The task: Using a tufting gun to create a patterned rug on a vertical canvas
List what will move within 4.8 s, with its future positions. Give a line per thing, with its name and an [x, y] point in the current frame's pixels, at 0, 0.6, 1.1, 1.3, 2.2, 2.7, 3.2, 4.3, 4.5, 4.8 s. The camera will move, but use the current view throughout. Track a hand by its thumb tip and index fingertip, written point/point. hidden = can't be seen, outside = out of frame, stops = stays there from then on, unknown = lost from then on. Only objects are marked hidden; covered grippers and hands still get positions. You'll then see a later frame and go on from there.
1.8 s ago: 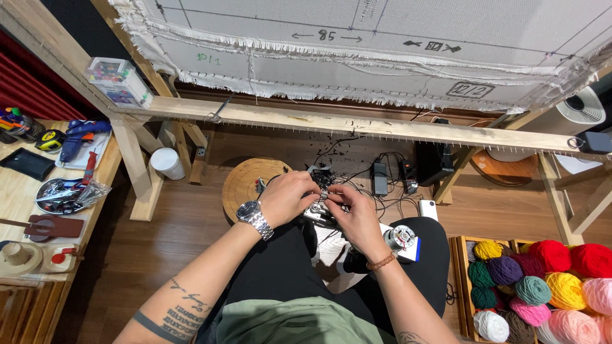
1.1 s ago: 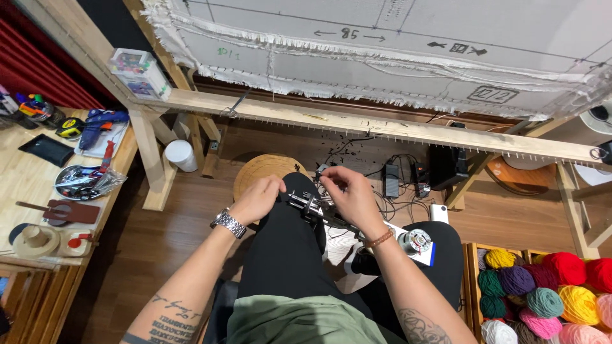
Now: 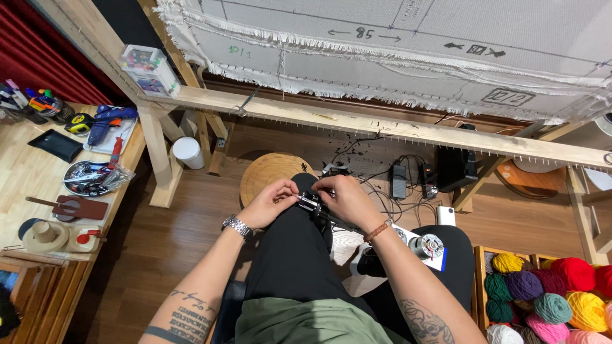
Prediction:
left hand: [294, 198]/[298, 189] [296, 201]/[297, 193] [305, 202]/[312, 191] [317, 195]/[323, 189] [324, 198]/[327, 192] [320, 195]/[323, 192] [299, 206]/[301, 200] [279, 198]/[285, 196] [259, 197]/[263, 196] [262, 182]/[263, 178]
right hand: [318, 193]/[312, 190] [310, 202]/[310, 201] [316, 197]/[327, 198] [333, 192]/[329, 186] [334, 193]/[325, 187] [332, 194]/[327, 189] [321, 201]/[319, 201] [315, 206]/[312, 203] [316, 203]/[316, 204] [309, 185]/[306, 174]

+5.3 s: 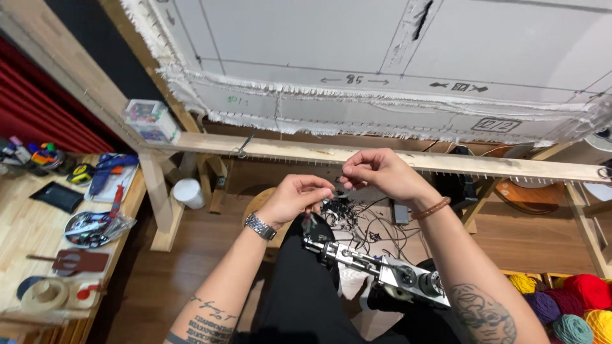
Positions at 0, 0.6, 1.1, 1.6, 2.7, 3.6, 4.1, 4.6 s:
silver and blue tufting gun: [379, 271] [379, 271] [379, 271] [379, 271] [379, 272] [380, 273] [386, 274] [417, 259]
wire threader with red and white tassel: [311, 220] [349, 148] [376, 115] [379, 125] [387, 125] stops
black yarn strand: hidden hidden hidden hidden [376, 255] [391, 261] hidden hidden
left hand: [329, 194]/[333, 186] [319, 186]/[316, 176] [242, 239]/[239, 243] [306, 220]/[309, 215] [305, 264]/[309, 244] [322, 274]/[317, 247] [329, 273]/[325, 253] [361, 248]/[362, 229]
right hand: [344, 170]/[339, 171] [416, 90]/[417, 90] [430, 71]/[432, 72] [415, 73]/[414, 75] [379, 255]/[377, 259] [396, 267]/[396, 269] [465, 336]/[454, 278] [469, 318]/[473, 291]

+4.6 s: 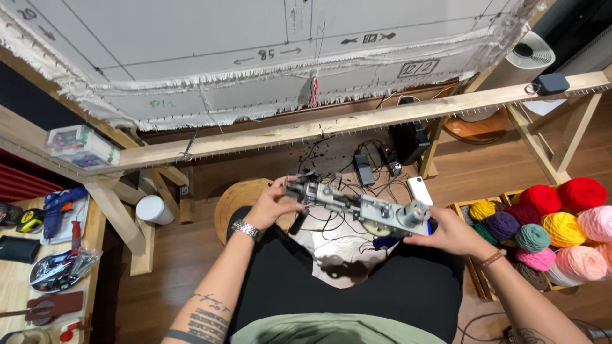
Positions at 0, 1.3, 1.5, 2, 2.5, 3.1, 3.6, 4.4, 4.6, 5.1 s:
silver and blue tufting gun: [363, 207] outside outside outside outside outside outside hidden hidden hidden
left hand: [304, 210]/[302, 193] outside outside outside outside outside outside unknown
right hand: [406, 244]/[409, 220] outside outside outside outside outside outside unknown

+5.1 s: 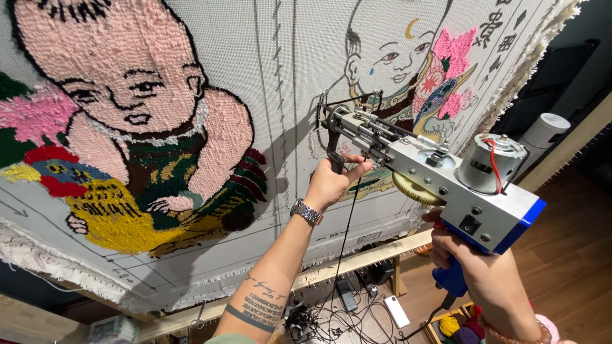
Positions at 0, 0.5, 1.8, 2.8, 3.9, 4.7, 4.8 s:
silver and blue tufting gun: [428, 172] [416, 164] [362, 157] [371, 149] [377, 143] [386, 135] [386, 134]
black yarn strand: [349, 222] [349, 219] [298, 207] [302, 202] [311, 191] [315, 192] [320, 192]
left hand: [370, 165]/[363, 165] [362, 160]/[353, 166] [330, 150]/[327, 153] [333, 143]/[334, 144] [336, 139]/[335, 141] [334, 137]/[335, 134] [334, 136]/[333, 134]
right hand: [443, 238]/[443, 242] [418, 226]/[426, 225] [329, 210]/[333, 219] [341, 202]/[339, 198] [344, 194]/[348, 212] [350, 190]/[345, 178] [351, 189]/[348, 179]

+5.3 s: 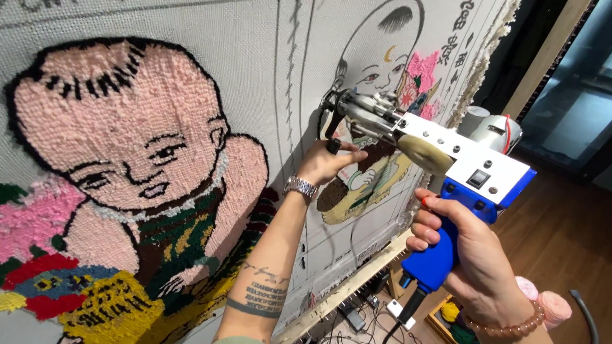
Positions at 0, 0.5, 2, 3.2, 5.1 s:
silver and blue tufting gun: [430, 143] [468, 165] [500, 146] [494, 151] hidden
black yarn strand: [356, 220] [395, 217] [437, 200] [432, 203] hidden
left hand: [367, 155]/[358, 153] [404, 171]/[395, 150] [376, 140]/[374, 136] [380, 121]/[376, 119] [378, 158]/[354, 133]
right hand: [427, 201]/[419, 194] [485, 232]/[486, 240] [539, 183]/[508, 179] [531, 188]/[539, 206] unknown

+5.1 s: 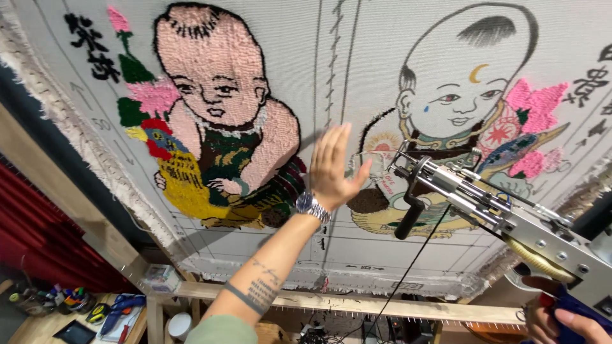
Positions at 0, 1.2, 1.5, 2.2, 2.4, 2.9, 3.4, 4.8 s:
silver and blue tufting gun: hidden [522, 270] [521, 287] [513, 290] [499, 285] [470, 296] [455, 313] [449, 272]
black yarn strand: hidden [397, 299] [395, 313] [394, 316] [389, 312] [374, 297] [373, 295] [389, 265]
left hand: [372, 162]/[355, 128] [438, 260]/[421, 245] [437, 266]/[419, 268] [434, 272]/[424, 265] [430, 268]/[429, 264] [408, 265]/[413, 263] [407, 269]/[407, 269] [413, 235]/[409, 232]

